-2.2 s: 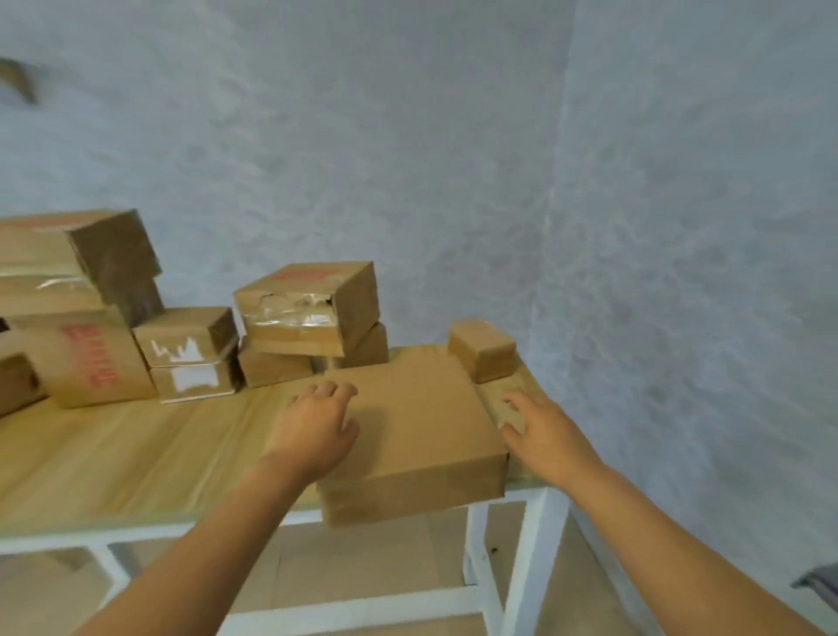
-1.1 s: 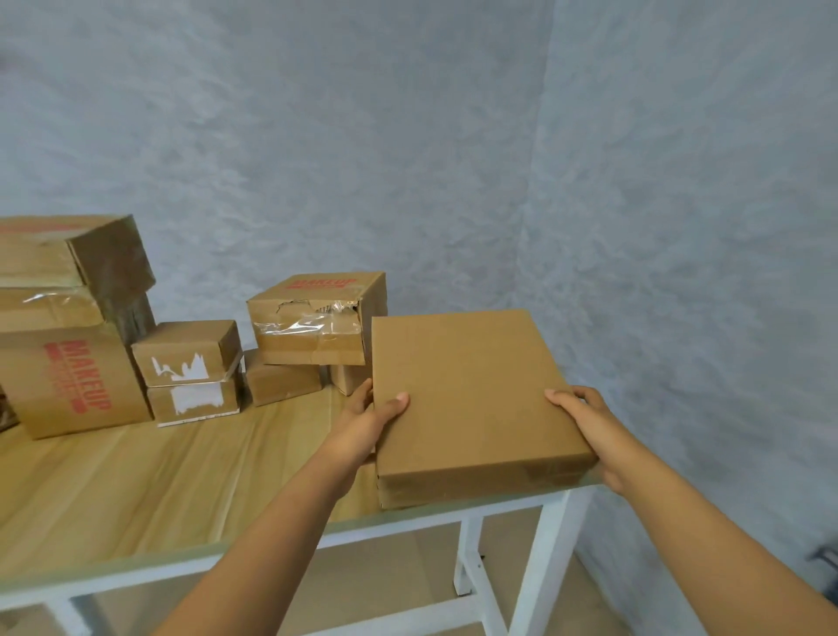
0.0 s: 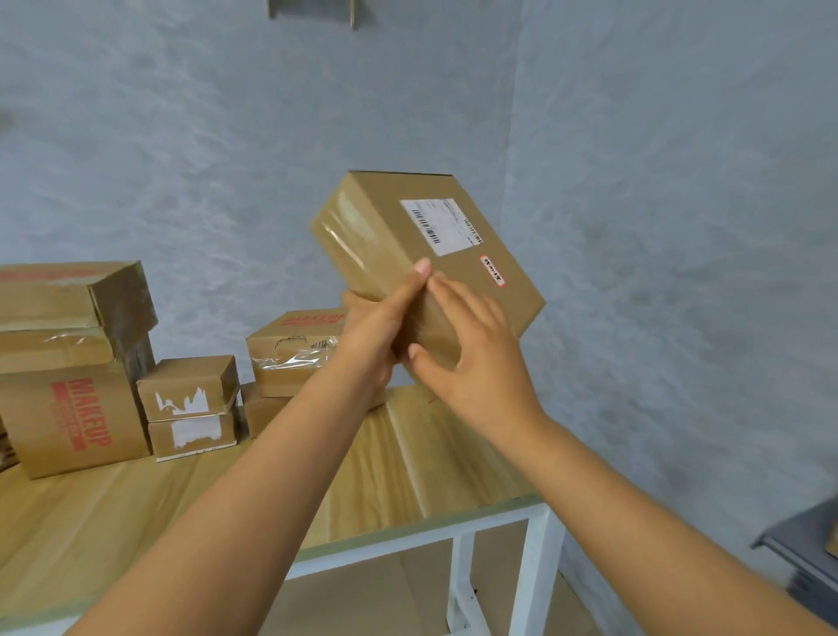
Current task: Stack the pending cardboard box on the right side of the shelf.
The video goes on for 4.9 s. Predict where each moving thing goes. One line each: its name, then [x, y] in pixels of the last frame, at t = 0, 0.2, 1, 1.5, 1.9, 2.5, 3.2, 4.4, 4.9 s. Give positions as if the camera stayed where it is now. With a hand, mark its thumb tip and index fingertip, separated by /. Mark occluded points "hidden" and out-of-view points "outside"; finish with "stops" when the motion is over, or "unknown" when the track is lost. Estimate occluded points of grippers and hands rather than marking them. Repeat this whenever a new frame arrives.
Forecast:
flat square cardboard box with pending sticker: [426, 262] [415, 289] [383, 312] [440, 273] [441, 335] [453, 343] [458, 362] hidden hidden
left hand: [431, 260]/[396, 278] [386, 274]/[365, 286] [268, 298]/[315, 315] [332, 341]/[342, 338] [366, 329]/[306, 253] [395, 325]/[365, 317] [378, 339]/[402, 358] unknown
right hand: [412, 343]/[433, 274] [420, 334]/[416, 294] [486, 310]/[463, 320] [532, 302]/[515, 300] [527, 329]/[530, 276] [556, 300]/[571, 274] [572, 356]/[574, 352] unknown

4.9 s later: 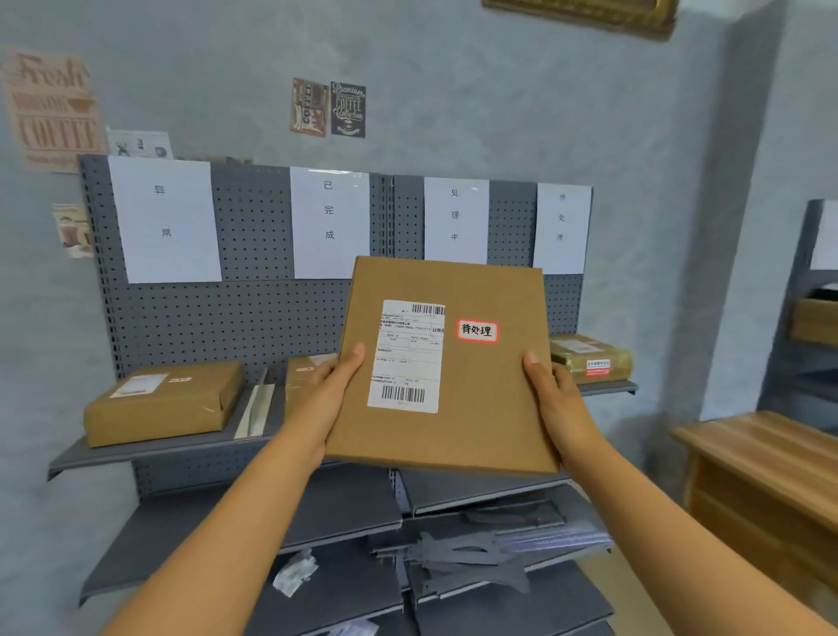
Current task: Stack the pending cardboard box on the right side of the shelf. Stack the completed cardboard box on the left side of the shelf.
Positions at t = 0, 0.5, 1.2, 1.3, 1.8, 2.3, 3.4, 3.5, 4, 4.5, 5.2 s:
flat square cardboard box with pending sticker: [445, 363] [530, 368] [624, 352] [620, 346] [600, 326] [582, 331] [573, 338] [569, 336] [569, 336] hidden hidden
left hand: [363, 342]/[365, 355] [468, 343]/[463, 358] [590, 335]/[575, 345] [592, 333]/[574, 341] [582, 315]/[576, 322] [570, 319]/[566, 326] [550, 317]/[532, 320] [555, 314]/[541, 314] [534, 352]/[519, 343] [444, 496]/[414, 481] outside
right hand: [530, 352]/[531, 360] [611, 361]/[610, 366] [689, 340]/[680, 350] [679, 337]/[669, 346] [639, 316]/[629, 326] [612, 317]/[606, 324] [601, 311]/[597, 310] [597, 302]/[590, 297] [550, 346]/[537, 341] [452, 445]/[424, 432] outside

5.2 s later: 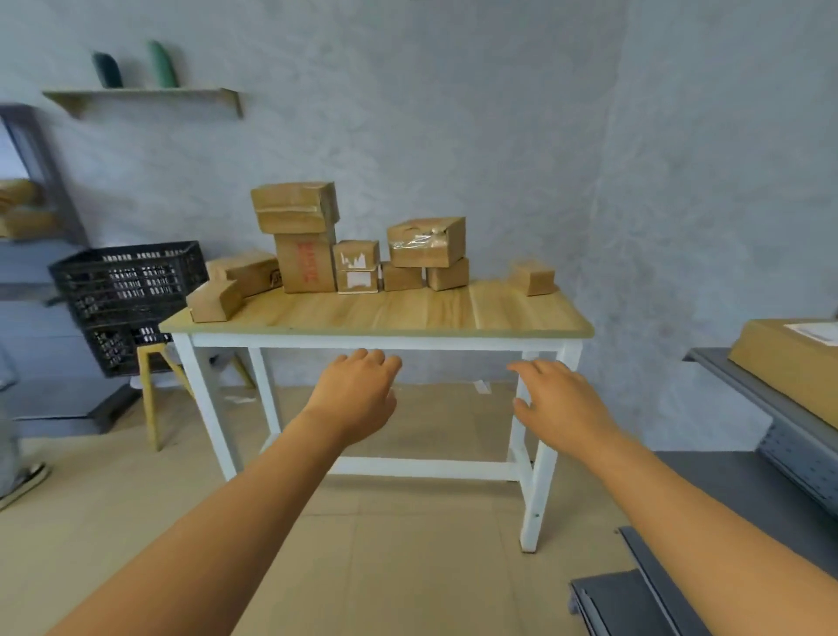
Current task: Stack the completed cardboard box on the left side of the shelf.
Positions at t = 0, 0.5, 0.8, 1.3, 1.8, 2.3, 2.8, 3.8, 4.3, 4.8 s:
MAKEUP cardboard box with completed sticker: [295, 207] [295, 207] [295, 207] [295, 207] [295, 207] [295, 202] [291, 176] [342, 269] [306, 272] [278, 271]
left hand: [392, 383]/[395, 362] [312, 314]/[313, 299] [284, 292]/[286, 281] [256, 245]/[255, 237] [253, 179]/[249, 185] [273, 184]/[274, 192] [265, 170]/[262, 165] [319, 269]/[324, 274] [296, 242]/[296, 246] [269, 229]/[273, 252]
right hand: [520, 395]/[513, 365] [383, 313]/[380, 297] [346, 290]/[342, 277] [323, 249]/[322, 239] [325, 182]/[333, 194] [316, 186]/[318, 194] [322, 169]/[327, 167] [352, 247]/[365, 235] [310, 239]/[319, 230] [290, 262]/[309, 258]

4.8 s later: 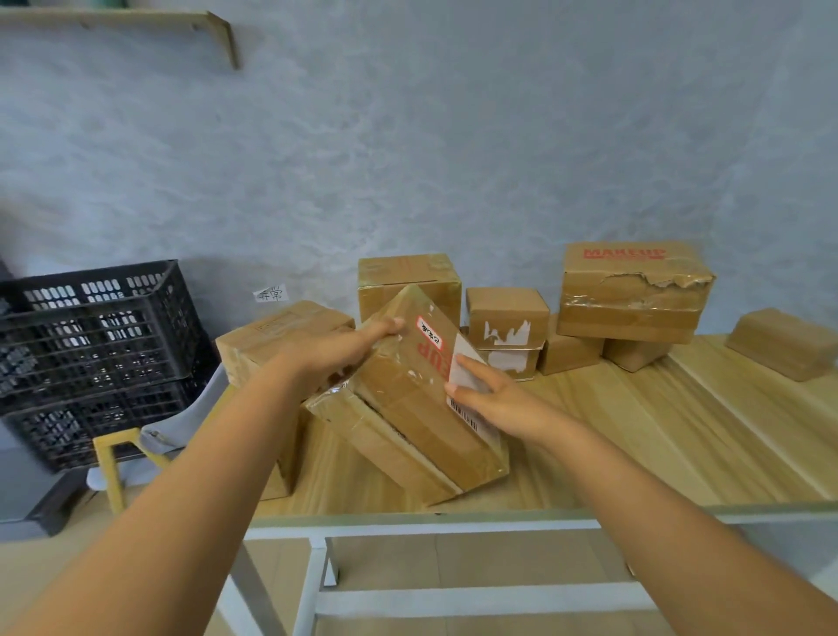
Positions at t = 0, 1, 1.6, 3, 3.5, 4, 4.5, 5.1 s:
MAKEUP cardboard box with completed sticker: [412, 397] [486, 430] [470, 408] [499, 402] [501, 413] [633, 433] outside hidden
left hand: [405, 313]/[390, 351] [439, 319]/[465, 315] [493, 293]/[478, 298] [436, 384]/[422, 360] [438, 391]/[428, 365] [549, 377]/[539, 354] outside unknown
right hand: [443, 380]/[458, 351] [514, 334]/[490, 351] [480, 357]/[489, 325] [575, 383]/[570, 397] [587, 406]/[582, 418] [798, 461]/[801, 470] unknown

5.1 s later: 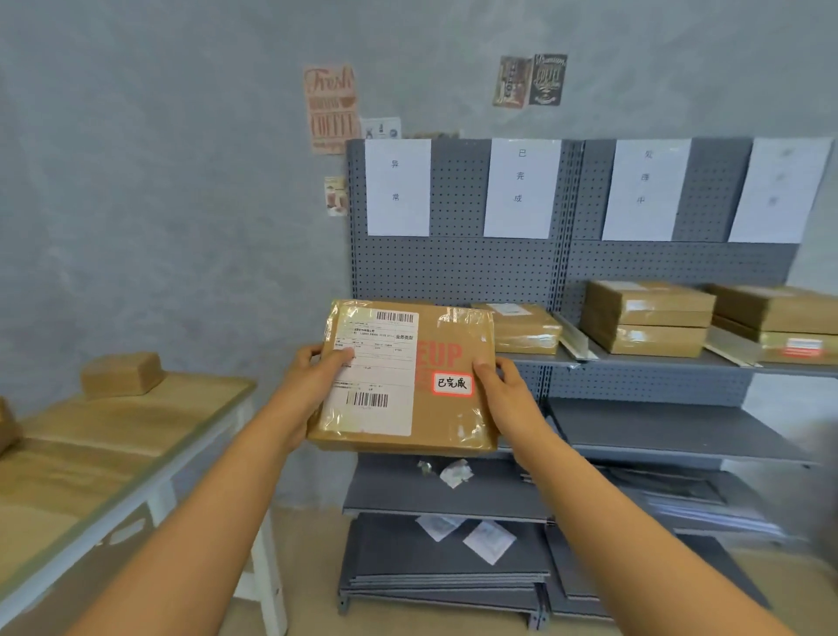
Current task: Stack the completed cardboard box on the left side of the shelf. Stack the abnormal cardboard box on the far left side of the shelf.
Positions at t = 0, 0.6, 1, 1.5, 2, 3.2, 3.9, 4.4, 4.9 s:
MAKEUP cardboard box with completed sticker: [405, 376] [554, 369] [569, 343] [527, 292] [519, 278] [516, 284] hidden hidden hidden
left hand: [348, 349]/[337, 348] [505, 340]/[487, 339] [526, 325]/[513, 323] [494, 279]/[491, 282] [492, 265]/[486, 271] [464, 268]/[458, 268] [289, 386]/[268, 379] outside outside
right hand: [479, 357]/[477, 358] [622, 356]/[617, 361] [623, 326]/[613, 330] [569, 279]/[565, 286] [553, 265]/[550, 271] [497, 261]/[493, 255] [341, 364]/[319, 353] [88, 518]/[41, 503] outside

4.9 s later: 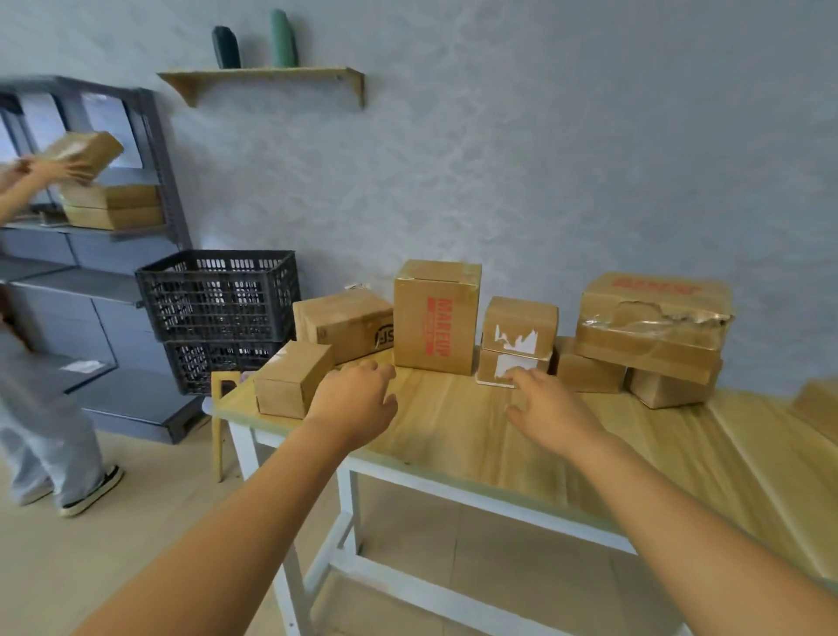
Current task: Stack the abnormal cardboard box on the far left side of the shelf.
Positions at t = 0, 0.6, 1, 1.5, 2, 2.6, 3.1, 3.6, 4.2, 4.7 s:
MAKEUP cardboard box with abnormal sticker: [437, 316] [437, 316] [441, 314] [438, 311] [431, 329] [452, 401] [459, 421] [469, 392] [483, 358] [524, 375]
left hand: [397, 388]/[396, 366] [380, 281]/[379, 282] [412, 265]/[405, 272] [407, 276]/[404, 280] [380, 298]/[380, 291] [420, 389]/[430, 370] [431, 353]/[421, 352] [426, 356]/[418, 359] [435, 327]/[430, 320] [472, 334]/[472, 332]
right hand: [508, 404]/[503, 372] [467, 284]/[478, 280] [457, 271]/[485, 271] [451, 279]/[482, 272] [443, 331]/[477, 310] [492, 362]/[532, 389] [496, 417]/[536, 414] [506, 377]/[542, 372] [523, 346]/[544, 344] [571, 369]/[634, 370]

